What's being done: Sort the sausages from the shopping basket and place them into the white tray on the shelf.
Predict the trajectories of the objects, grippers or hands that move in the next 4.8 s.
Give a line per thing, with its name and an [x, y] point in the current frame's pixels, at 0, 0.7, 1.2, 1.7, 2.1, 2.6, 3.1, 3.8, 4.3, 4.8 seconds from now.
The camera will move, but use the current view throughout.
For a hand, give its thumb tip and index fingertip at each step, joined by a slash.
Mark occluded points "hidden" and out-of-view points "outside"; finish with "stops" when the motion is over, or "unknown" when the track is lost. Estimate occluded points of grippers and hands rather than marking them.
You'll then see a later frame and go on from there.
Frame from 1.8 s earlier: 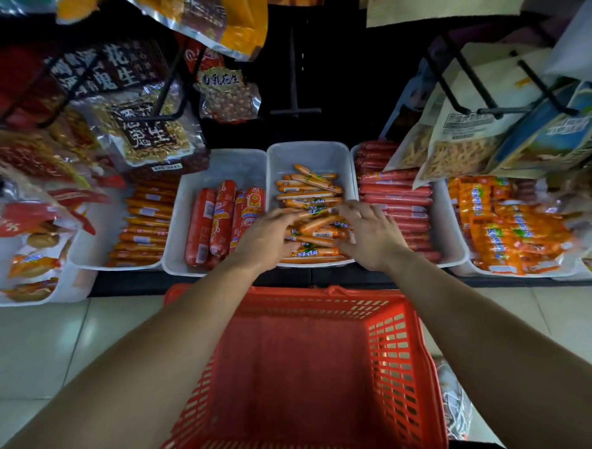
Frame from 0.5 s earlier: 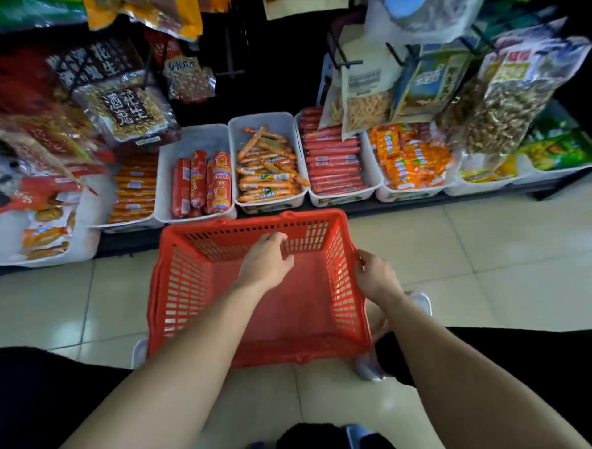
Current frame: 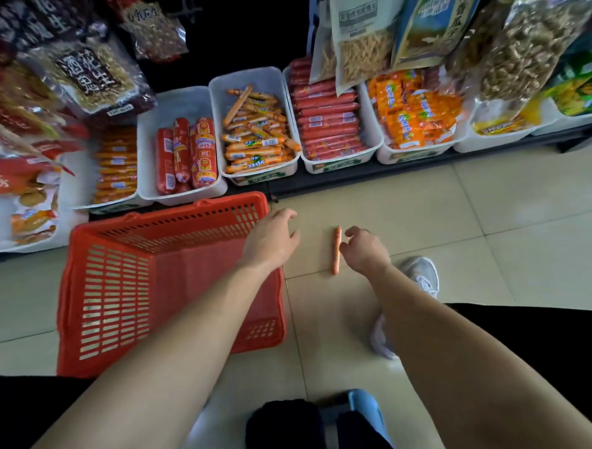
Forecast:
thin orange sausage: [337, 250] [335, 246] [290, 167] [253, 130] [257, 128] [256, 127] [262, 131] [256, 130] hidden hidden
left hand: [297, 230]/[293, 214] [328, 209]/[327, 200] [232, 193]/[232, 184] [216, 174]/[213, 168] [255, 145]/[248, 121] [250, 142]/[256, 134] [256, 143]/[247, 119] [255, 136]/[255, 121] [251, 120]/[251, 122] [246, 121]/[234, 94]
right hand: [344, 243]/[345, 235] [338, 255]/[339, 249] [304, 181]/[299, 171] [272, 150]/[261, 141] [277, 151]/[275, 134] [266, 143]/[262, 115] [270, 134]/[257, 123] [265, 142]/[261, 122] [267, 130]/[266, 121] [269, 121]/[262, 107]

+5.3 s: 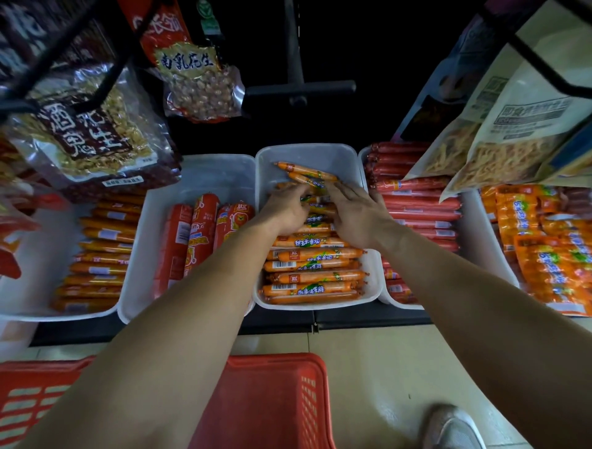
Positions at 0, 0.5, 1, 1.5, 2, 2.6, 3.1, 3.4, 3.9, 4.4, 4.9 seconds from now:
thin orange sausage: hidden hidden hidden hidden [329, 210] [329, 198] [339, 188] [338, 186] [309, 214] hidden hidden
left hand: [309, 203]/[312, 183] [307, 187]/[318, 172] [305, 179]/[306, 176] [317, 226]/[312, 200] [319, 208]/[319, 189] [317, 239]/[309, 208] [322, 257]/[308, 222] [321, 236]/[308, 202] [309, 263]/[290, 220] [310, 248]/[303, 213] [319, 238]/[302, 206]
right hand: [333, 218]/[327, 183] [322, 214]/[318, 195] [326, 212]/[322, 193] [328, 249]/[328, 216] [323, 266]/[320, 225] [338, 266]/[334, 229] [342, 227]/[335, 211] [346, 207]/[336, 188] [342, 227]/[324, 218] [350, 231]/[336, 228] [339, 233]/[331, 211]

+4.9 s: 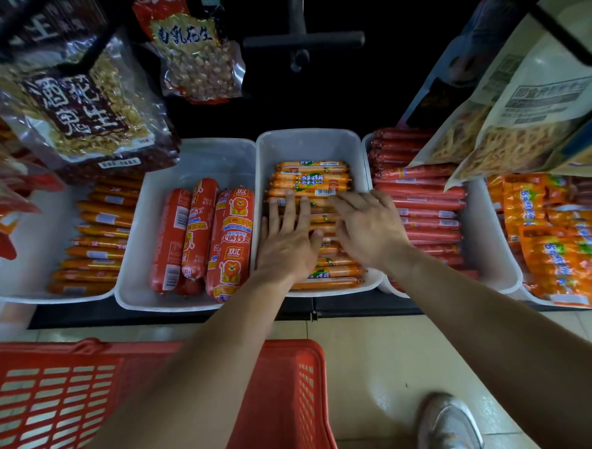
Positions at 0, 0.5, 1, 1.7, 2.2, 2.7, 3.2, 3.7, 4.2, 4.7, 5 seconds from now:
thick red sausage with barcode: [170, 240] [170, 240] [170, 240] [170, 240] [170, 240] [170, 240] [170, 240] [167, 236] [154, 232] stops
thick red sausage with barcode: [198, 228] [198, 228] [198, 228] [198, 228] [198, 228] [198, 228] [198, 228] [198, 228] [196, 227] [188, 222] [188, 222]
thick red sausage with cartoon label: [234, 243] [234, 243] [234, 243] [234, 243] [234, 243] [234, 243] [236, 243] [236, 237] [238, 232] stops
left hand: [320, 225]/[303, 193] [322, 184]/[309, 155] [320, 208]/[308, 175] [321, 240]/[314, 204] [321, 218]/[302, 184] [314, 232]/[298, 192] [170, 272]/[160, 238] [182, 273]/[173, 225] [179, 263]/[187, 223] [189, 256]/[173, 228] [195, 257]/[202, 231]
right hand: [340, 221]/[332, 198] [342, 237]/[339, 207] [327, 272]/[334, 215] [337, 244]/[335, 213] [338, 236]/[334, 207] [331, 214]/[328, 180] [215, 264]/[239, 215] [206, 264]/[228, 209] [210, 254]/[227, 205] stops

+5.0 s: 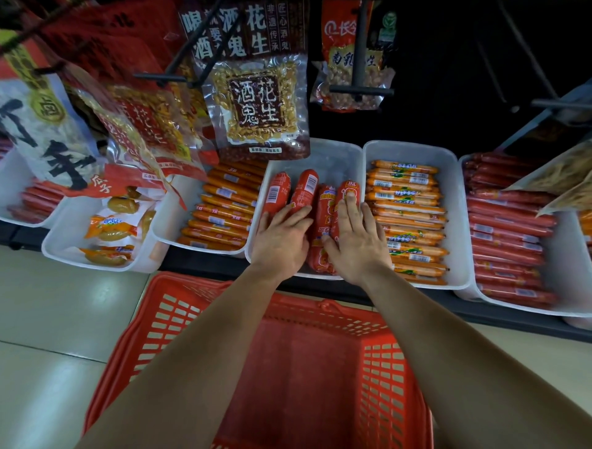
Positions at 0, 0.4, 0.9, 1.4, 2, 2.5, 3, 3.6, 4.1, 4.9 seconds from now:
thick red sausage with barcode: [300, 206] [296, 204] [296, 205] [295, 214] [294, 226] [295, 219] [293, 225] [295, 220] stops
thick red sausage with cartoon label: [344, 222] [343, 223] [339, 228] [340, 230] [341, 236] [341, 229] [341, 230] [341, 227] stops
left hand: [309, 235]/[313, 215] [326, 240]/[306, 209] [317, 235]/[312, 206] [307, 239]/[303, 219] [283, 233]/[268, 200] [305, 232]/[291, 197] [297, 275]/[284, 220] [292, 271]/[287, 215] [396, 257]/[394, 225] [401, 218]/[397, 180]
right hand: [326, 232]/[345, 197] [335, 231]/[347, 199] [337, 233]/[341, 205] [337, 228]/[339, 207] [301, 215]/[305, 183] [320, 225]/[332, 195] [317, 278]/[326, 229] [324, 275]/[327, 227] [409, 266]/[417, 240] [420, 237]/[425, 192]

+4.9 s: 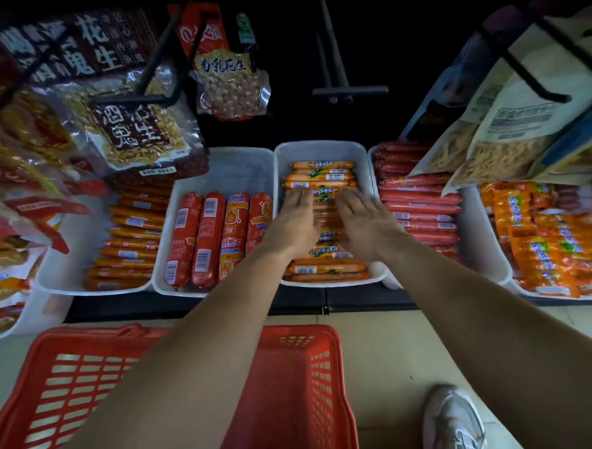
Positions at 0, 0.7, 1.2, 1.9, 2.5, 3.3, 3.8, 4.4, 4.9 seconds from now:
left hand: [316, 220]/[307, 182] [323, 188]/[296, 169] [324, 173]/[307, 170] [315, 208]/[303, 200] [318, 219]/[312, 214] [317, 225]/[310, 223] [329, 250]/[307, 231] [332, 262]/[312, 234] [297, 257]/[298, 239]
right hand: [338, 235]/[335, 190] [358, 222]/[367, 189] [357, 221]/[364, 190] [357, 222]/[367, 190] [349, 236]/[354, 202] [358, 233]/[361, 203] [355, 235]/[360, 205] [350, 249]/[353, 221] [336, 254]/[336, 243]

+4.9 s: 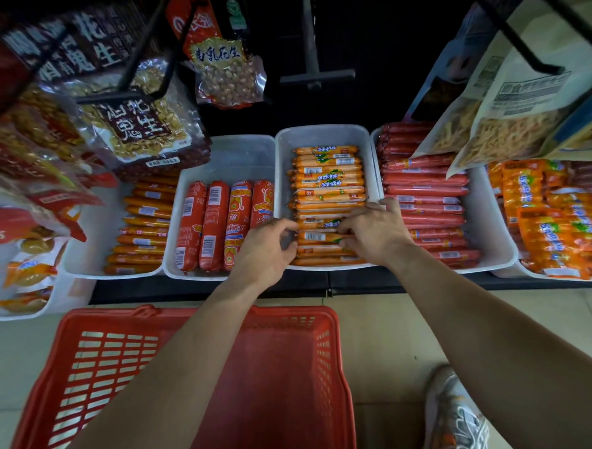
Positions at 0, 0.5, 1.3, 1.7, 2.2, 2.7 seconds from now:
left hand: [297, 242]/[298, 224] [261, 240]/[266, 228] [326, 193]/[303, 181] [322, 191]/[301, 181] [325, 165]/[312, 164] [331, 161]/[305, 153]
right hand: [337, 238]/[338, 227] [290, 248]/[285, 240] [361, 220]/[367, 187] [357, 216]/[366, 187] [361, 201]/[366, 185] [357, 205]/[367, 185]

